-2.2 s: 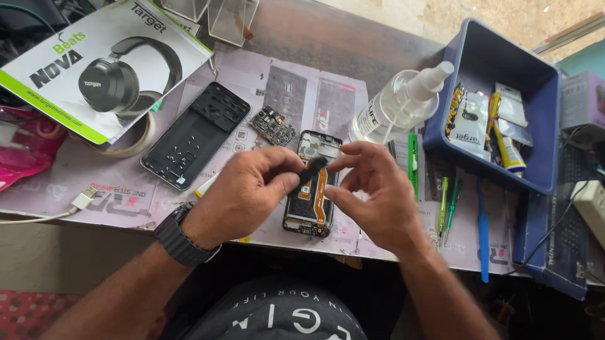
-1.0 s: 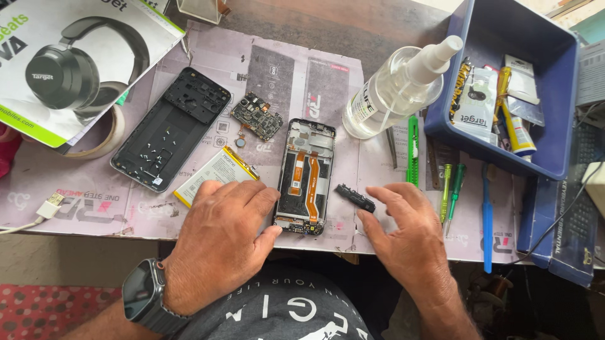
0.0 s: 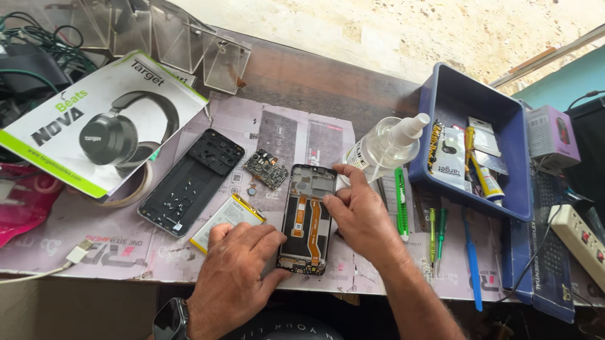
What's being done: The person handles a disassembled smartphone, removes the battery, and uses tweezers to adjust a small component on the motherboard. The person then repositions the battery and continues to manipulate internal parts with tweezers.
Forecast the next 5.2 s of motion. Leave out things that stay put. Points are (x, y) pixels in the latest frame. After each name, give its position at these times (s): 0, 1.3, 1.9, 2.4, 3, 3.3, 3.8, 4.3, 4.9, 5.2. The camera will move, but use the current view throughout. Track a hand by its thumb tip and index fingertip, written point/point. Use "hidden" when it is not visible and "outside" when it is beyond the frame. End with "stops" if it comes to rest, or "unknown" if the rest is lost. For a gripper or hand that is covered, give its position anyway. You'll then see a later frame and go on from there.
left hand: (287, 276)/(282, 239) (303, 225)/(310, 209) (303, 229)/(311, 211) (304, 230)/(306, 209) (304, 233)/(307, 212) stops
right hand: (325, 196)/(335, 169) (344, 282)/(348, 263) (342, 284)/(348, 261) (346, 281)/(349, 261) (344, 283)/(348, 263) (345, 282)/(347, 264) (345, 286)/(345, 268) (345, 287)/(345, 269) (348, 274)/(346, 262) (347, 272)/(347, 260)

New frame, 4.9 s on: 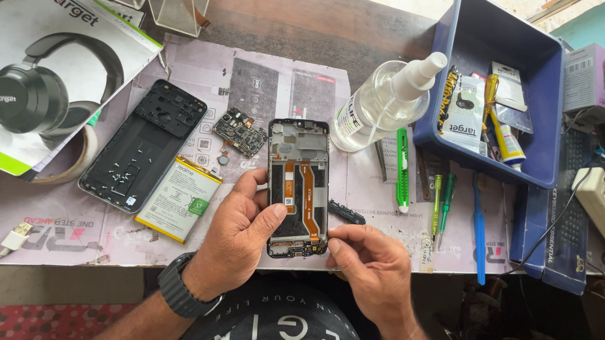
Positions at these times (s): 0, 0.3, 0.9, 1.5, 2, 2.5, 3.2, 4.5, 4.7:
left hand: (279, 206)/(284, 176) (279, 206)/(285, 177) (292, 216)/(286, 170) (305, 234)/(287, 170) stops
right hand: (334, 246)/(331, 233) (331, 246)/(331, 233) (331, 243)/(330, 233) (328, 247)/(325, 233) (324, 254)/(323, 241) (317, 255)/(320, 247) (317, 257)/(319, 248) (319, 261)/(314, 253) (319, 260)/(315, 254)

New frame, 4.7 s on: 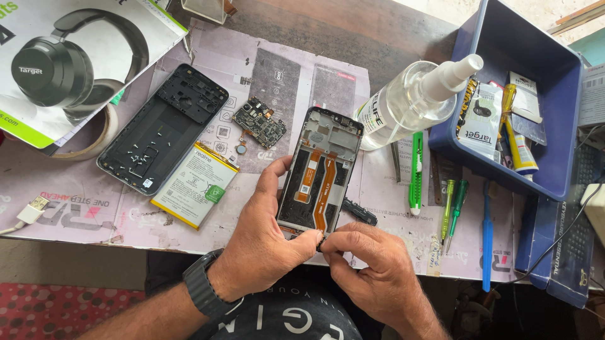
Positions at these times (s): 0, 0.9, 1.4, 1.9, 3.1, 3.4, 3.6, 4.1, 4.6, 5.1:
open smartphone frame with orange flex cables: (320, 177) (319, 177) (318, 176) (305, 175) (299, 173) (306, 172) (300, 171) (305, 170) (303, 172) (302, 174)
metal tweezers: (396, 161) (396, 161) (396, 161) (396, 161) (396, 161) (407, 186) (415, 204) (440, 257) (405, 269) (384, 272)
left hand: (317, 231)/(295, 160) (316, 234)/(294, 160) (316, 233)/(294, 160) (313, 227)/(286, 158) (303, 228)/(277, 162) (312, 225)/(286, 155) (307, 223)/(282, 155) stops
right hand: (329, 254)/(325, 248) (335, 250)/(339, 239) (334, 241)/(338, 236) (460, 226)/(469, 215) (441, 200)/(452, 181) (384, 144)/(401, 134) (392, 171)/(390, 154) (413, 262)/(412, 243) (392, 266)/(399, 249) (369, 271)/(377, 254)

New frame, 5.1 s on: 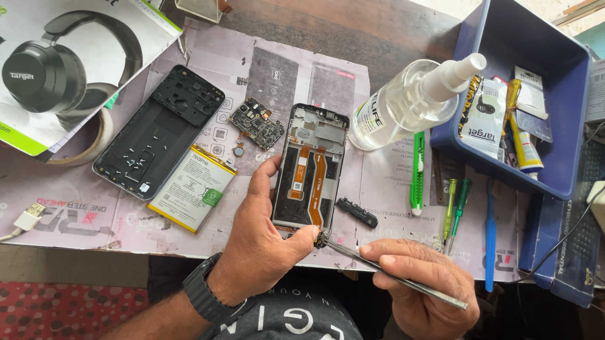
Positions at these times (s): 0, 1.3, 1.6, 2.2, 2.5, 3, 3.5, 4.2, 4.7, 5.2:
metal tweezers: (394, 274) (390, 282) (388, 284) (383, 285) (383, 285) (383, 284) (391, 285) (416, 243) (410, 239) (411, 242)
right hand: (379, 273)/(387, 256) (370, 276)/(379, 262) (366, 279)/(375, 263) (373, 286)/(384, 266) (372, 286)/(381, 269) (369, 282)/(379, 265) (372, 277)/(383, 263) (414, 243)/(415, 231) (407, 236)/(410, 225) (412, 237)/(415, 228)

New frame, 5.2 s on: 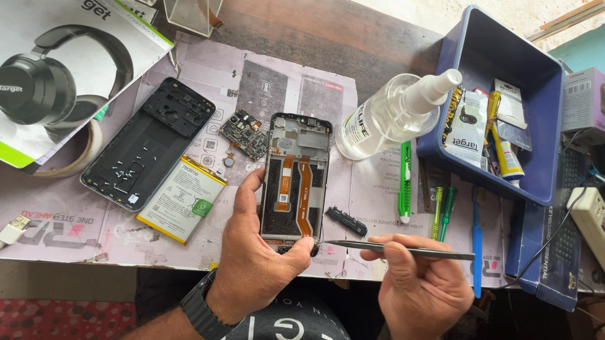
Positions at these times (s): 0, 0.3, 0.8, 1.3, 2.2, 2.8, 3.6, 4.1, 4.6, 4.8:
metal tweezers: (398, 249) (398, 249) (397, 287) (367, 296) (395, 292) (361, 256) (353, 263) (350, 268) stops
right hand: (399, 245)/(401, 235) (397, 245)/(401, 234) (387, 287)/(394, 268) (357, 301)/(367, 284) (384, 294)/(394, 272) (333, 257)/(334, 233) (322, 258)/(326, 241) (320, 259)/(323, 243) stops

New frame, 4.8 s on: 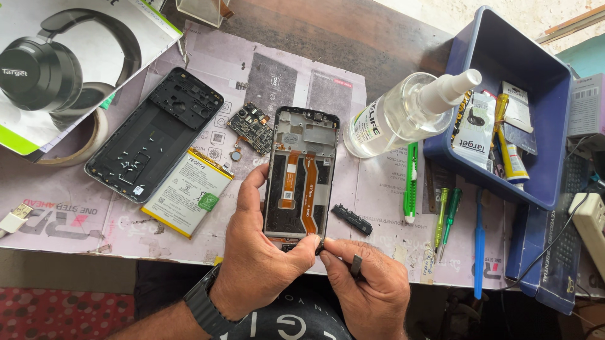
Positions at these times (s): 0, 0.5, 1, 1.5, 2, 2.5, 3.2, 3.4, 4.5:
metal tweezers: (356, 267) (361, 263) (358, 269) (364, 259) (361, 247) (359, 248) stops
right hand: (326, 256)/(328, 243) (327, 254)/(327, 243) (325, 258)/(327, 244) (331, 255)/(327, 244) (338, 247)/(333, 243) (330, 243)/(324, 231) (330, 241)/(326, 230) (331, 239)/(327, 231) (335, 248)/(326, 228)

